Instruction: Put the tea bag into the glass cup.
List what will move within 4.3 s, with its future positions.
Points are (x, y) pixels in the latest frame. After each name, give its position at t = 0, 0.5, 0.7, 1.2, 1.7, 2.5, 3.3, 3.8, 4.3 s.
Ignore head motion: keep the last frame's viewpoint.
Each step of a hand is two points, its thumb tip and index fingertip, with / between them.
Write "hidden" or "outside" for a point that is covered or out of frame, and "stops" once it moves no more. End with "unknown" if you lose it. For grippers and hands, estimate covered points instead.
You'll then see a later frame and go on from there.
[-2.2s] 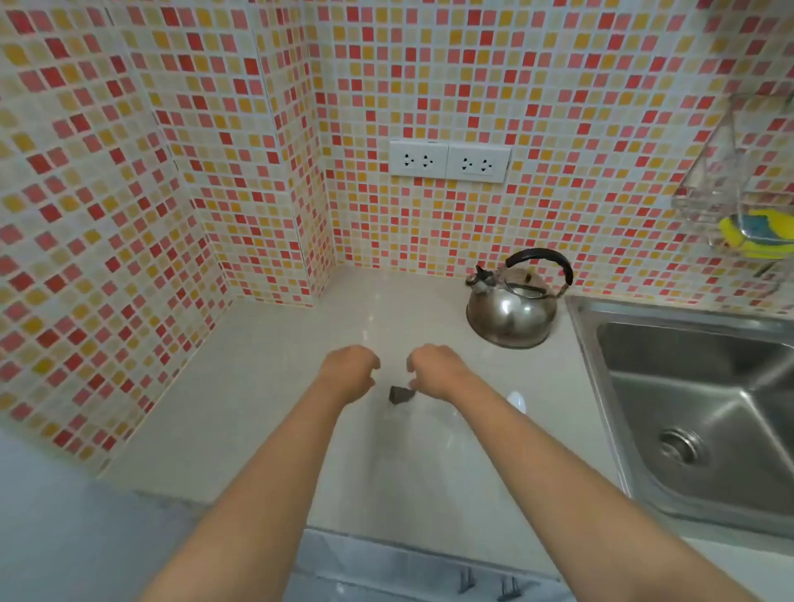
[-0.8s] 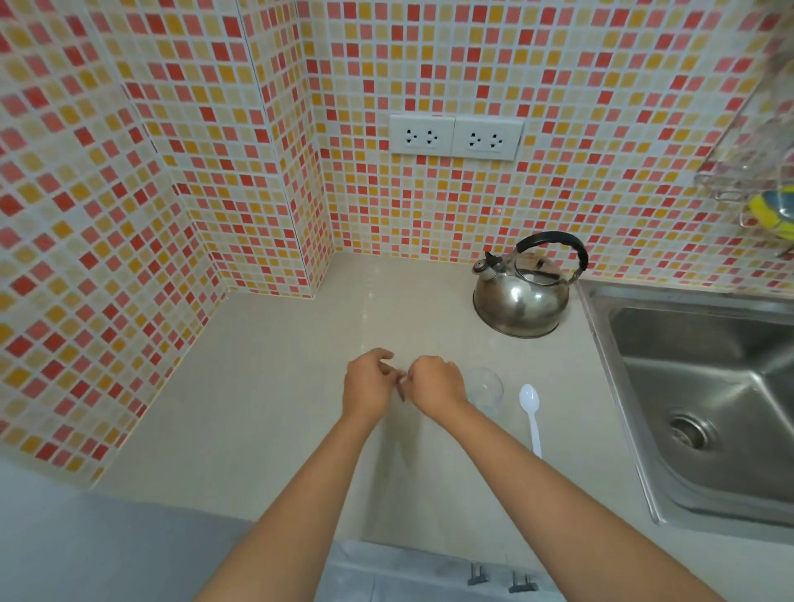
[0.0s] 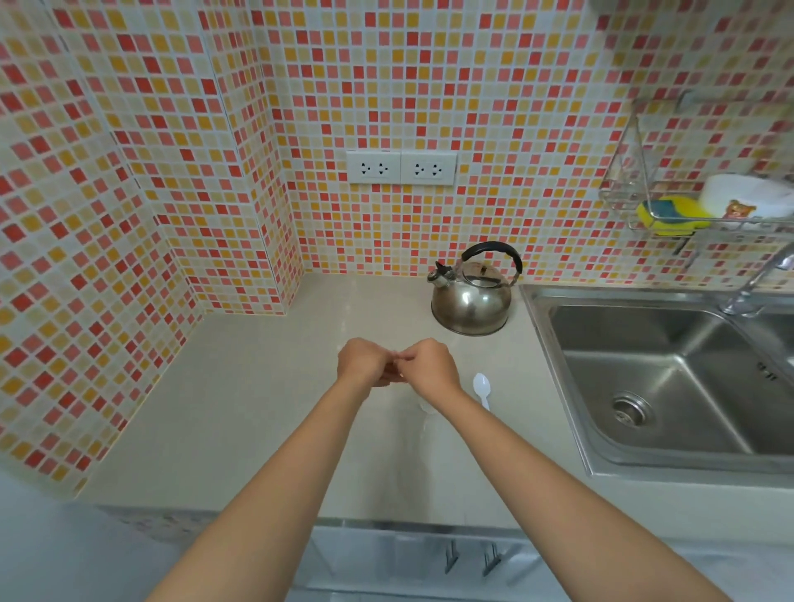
small clear tea sachet: (402, 377) (429, 376) (435, 376) (436, 373) (432, 370) (435, 352) (428, 345) (423, 343) (401, 350)
left hand: (395, 356)/(398, 365) (443, 346)/(439, 359) (448, 346)/(448, 359) (441, 347)/(447, 356) (436, 355)/(434, 338) (429, 341)/(428, 341) (444, 359)/(436, 327) (442, 354)/(435, 327) (419, 362)/(412, 333)
right hand: (399, 360)/(398, 377) (448, 362)/(441, 366) (457, 360)/(448, 364) (447, 347)/(451, 362) (448, 348)/(450, 365) (444, 348)/(447, 363) (447, 342)/(446, 349) (427, 336)/(441, 345) (489, 408)/(502, 405)

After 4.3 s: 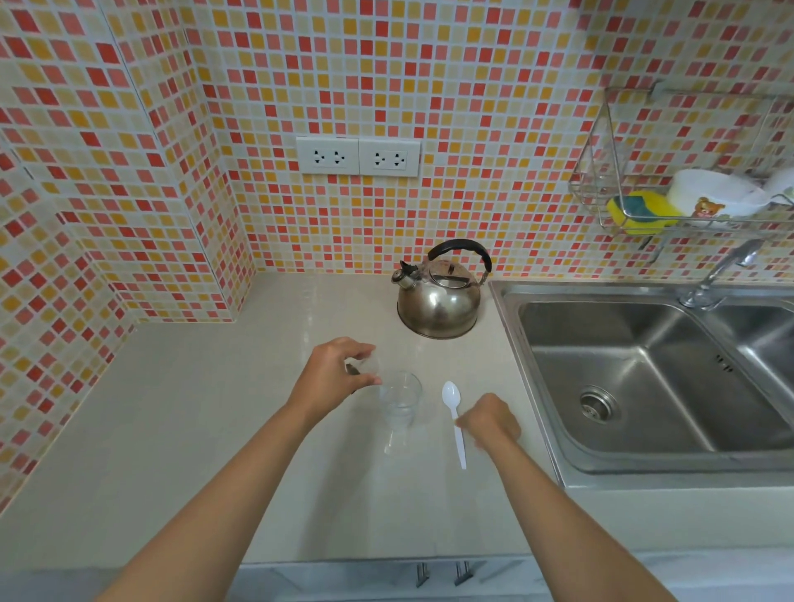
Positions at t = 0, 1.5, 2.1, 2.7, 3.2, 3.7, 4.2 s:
small clear tea sachet: (361, 369) (387, 365) (392, 380) (393, 386) (398, 388) (397, 383) (396, 379)
white plastic spoon: (457, 422) (436, 368) (438, 390) (440, 394) (442, 394) (442, 395) (439, 388)
left hand: (382, 382)/(373, 348) (398, 380)/(397, 344) (396, 393)/(405, 365) (391, 383)/(392, 377) (391, 374)/(402, 373) (389, 378)/(401, 370) (391, 386)/(402, 370)
right hand: (459, 424)/(473, 421) (449, 377)/(442, 369) (444, 396)/(437, 389) (448, 400)/(442, 391) (448, 400)/(441, 393) (450, 401)/(440, 393) (440, 393)/(435, 383)

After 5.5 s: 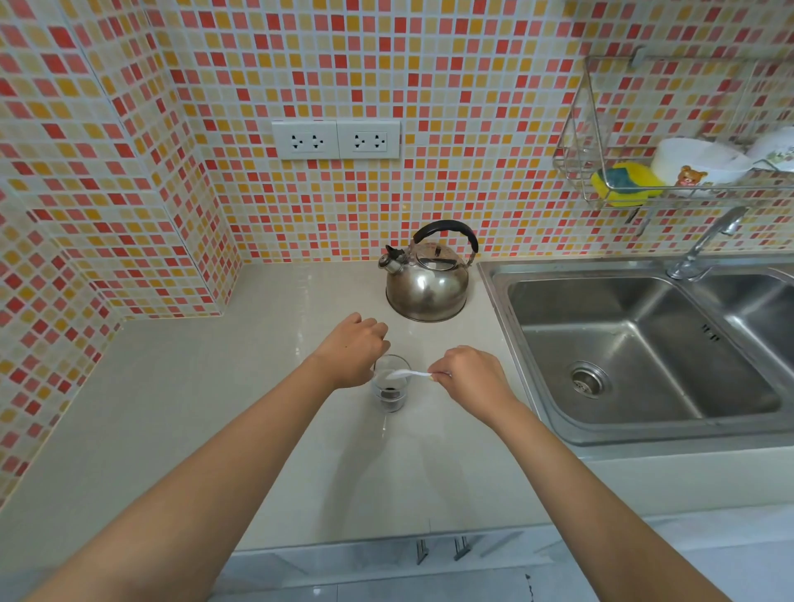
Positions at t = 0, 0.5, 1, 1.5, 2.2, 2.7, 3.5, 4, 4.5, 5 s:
small clear tea sachet: (376, 365) (377, 359) (375, 365) (374, 361) (331, 385) (330, 396) (339, 394) (322, 407) (328, 408) (330, 412)
white plastic spoon: (419, 374) (454, 389) (452, 405) stops
left hand: (370, 363)/(377, 347) (375, 356)/(382, 336) (369, 366)/(373, 346) (374, 365)/(377, 337) (337, 362)/(336, 355) (326, 373)/(325, 375) (341, 376)/(341, 368) (312, 397)/(324, 396) (322, 393)/(325, 392) (317, 398)/(318, 396)
right hand: (435, 368)/(430, 373) (454, 392)/(465, 397) (454, 413)/(459, 415) (451, 391)/(457, 400) (353, 366)/(348, 372) (342, 371)/(339, 377) (360, 382)/(349, 389) (389, 347)/(391, 361) (419, 358)/(421, 377) (435, 375)/(435, 390)

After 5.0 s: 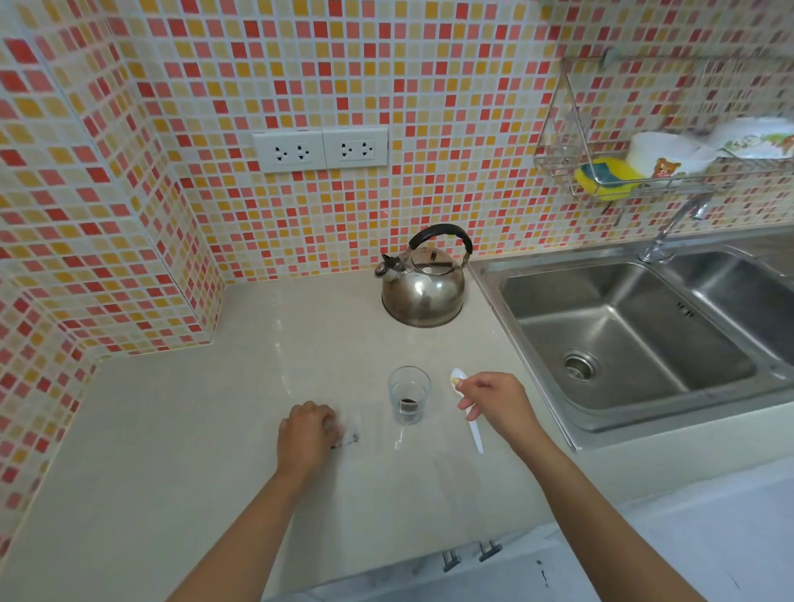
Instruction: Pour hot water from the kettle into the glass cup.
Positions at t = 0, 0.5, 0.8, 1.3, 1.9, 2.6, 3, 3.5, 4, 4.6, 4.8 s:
steel kettle with black handle: (423, 285) (423, 285) (423, 285) (426, 282) (428, 280) (441, 266) (470, 279) (514, 337) (514, 370) (507, 373) (505, 372)
left hand: (333, 420)/(333, 417) (366, 300)/(355, 288) (383, 259)/(371, 243) (388, 265)/(383, 254) (389, 264)/(388, 261) (396, 247)/(396, 244) (416, 251)/(416, 247) (446, 312)/(443, 307) (441, 348)/(441, 342) (433, 354)/(427, 353) (430, 353)/(423, 354)
right hand: (460, 383)/(460, 398) (471, 302)/(478, 306) (454, 246)/(461, 229) (444, 239)/(436, 234) (434, 241)/(436, 235) (446, 223)/(445, 215) (478, 221)/(472, 210) (517, 274)/(499, 249) (509, 312)/(489, 291) (487, 320)/(468, 300) (486, 318)/(464, 299)

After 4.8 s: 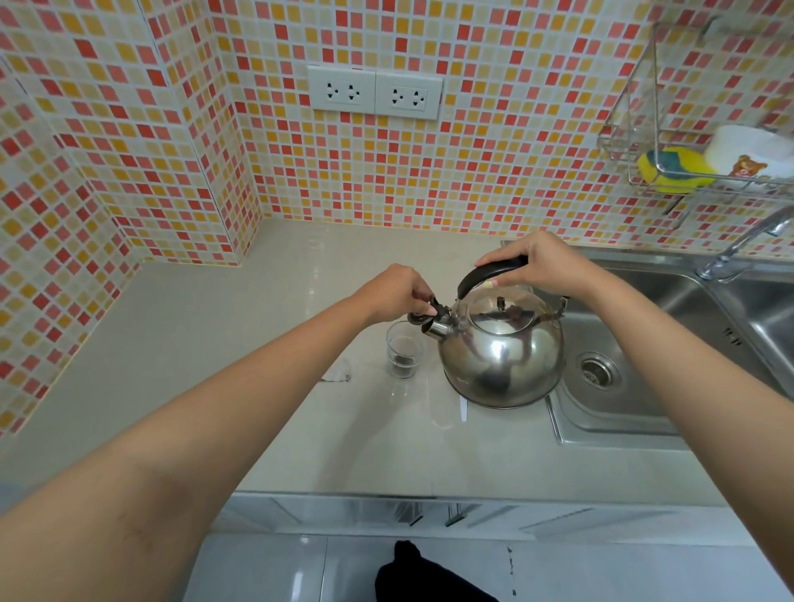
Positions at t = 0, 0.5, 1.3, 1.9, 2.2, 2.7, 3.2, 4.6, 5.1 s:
right hand: (493, 284)/(476, 262) (482, 286)/(464, 265) (474, 286)/(455, 267) (470, 283)/(452, 265) (471, 281)/(454, 262) stops

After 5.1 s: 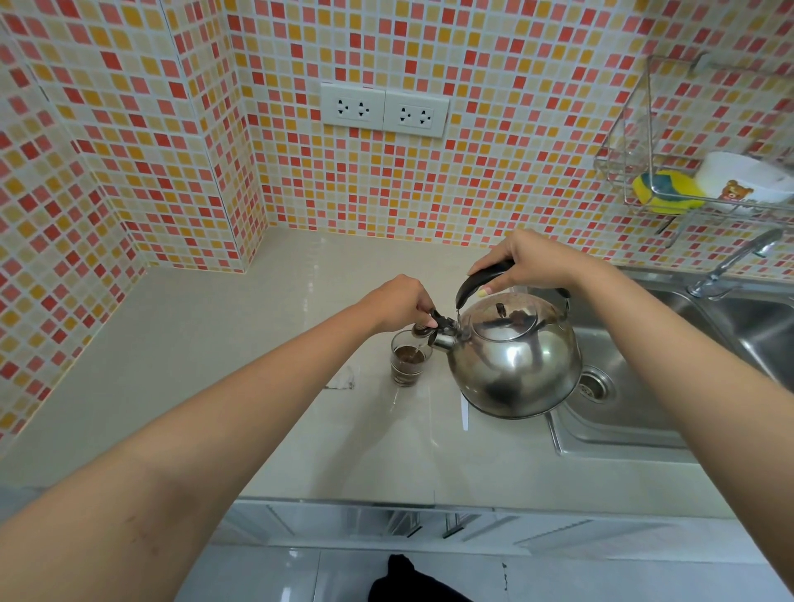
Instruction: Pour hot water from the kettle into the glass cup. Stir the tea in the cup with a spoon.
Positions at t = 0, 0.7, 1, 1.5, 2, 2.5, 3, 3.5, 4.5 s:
steel kettle with black handle: (514, 351) (511, 346) (514, 332) (496, 266) (459, 256) (458, 262) stops
left hand: (432, 320)/(424, 321) (431, 314)/(429, 314) (442, 293)/(433, 296) (440, 226)/(437, 213) (412, 229)/(411, 220) (413, 239)/(410, 230) (418, 240)/(417, 231) (423, 238)/(418, 223) (401, 381)/(398, 339)
right hand: (483, 293)/(465, 275) (501, 283)/(484, 262) (511, 266)/(495, 242) (507, 200)/(497, 179) (468, 210)/(459, 193) (465, 220)/(457, 205) (473, 225)/(465, 208) (477, 228)/(470, 210) (464, 400)/(476, 402)

